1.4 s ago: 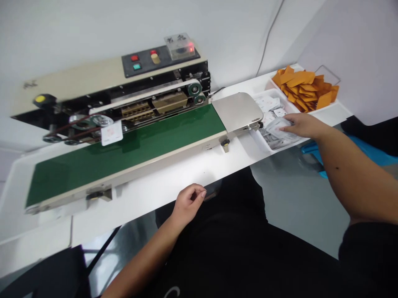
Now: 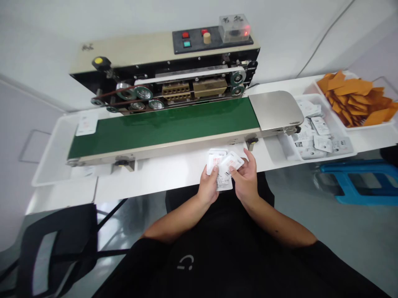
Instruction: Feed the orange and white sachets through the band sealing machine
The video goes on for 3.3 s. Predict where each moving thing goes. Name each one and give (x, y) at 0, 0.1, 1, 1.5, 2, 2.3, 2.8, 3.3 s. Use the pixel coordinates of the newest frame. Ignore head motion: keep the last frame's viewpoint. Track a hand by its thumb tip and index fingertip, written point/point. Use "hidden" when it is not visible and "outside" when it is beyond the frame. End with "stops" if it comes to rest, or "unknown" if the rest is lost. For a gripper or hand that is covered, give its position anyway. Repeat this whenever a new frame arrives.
stack of white sachets: (218, 164) (216, 161) (202, 158) (203, 160) (202, 161) (203, 163) (212, 157) (202, 156)
white sachet with red print: (233, 162) (233, 163) (258, 138) (262, 93) (242, 89) (226, 94) stops
white sachet with black print: hidden hidden (207, 172) (207, 174) (206, 175) (206, 175) (219, 170) (225, 166)
left hand: (217, 165)/(217, 161) (216, 163)/(217, 160) (201, 160)/(201, 157) (202, 162)/(203, 160) (201, 163)/(203, 161) (201, 163)/(203, 162) (211, 160)/(211, 158) (203, 159)/(202, 156)
right hand: (230, 166)/(243, 150) (231, 165)/(243, 148) (257, 147)/(262, 145) (264, 101)/(268, 95) (248, 95)/(250, 89) (260, 102)/(264, 99) (215, 175)/(216, 168) (224, 171)/(225, 167)

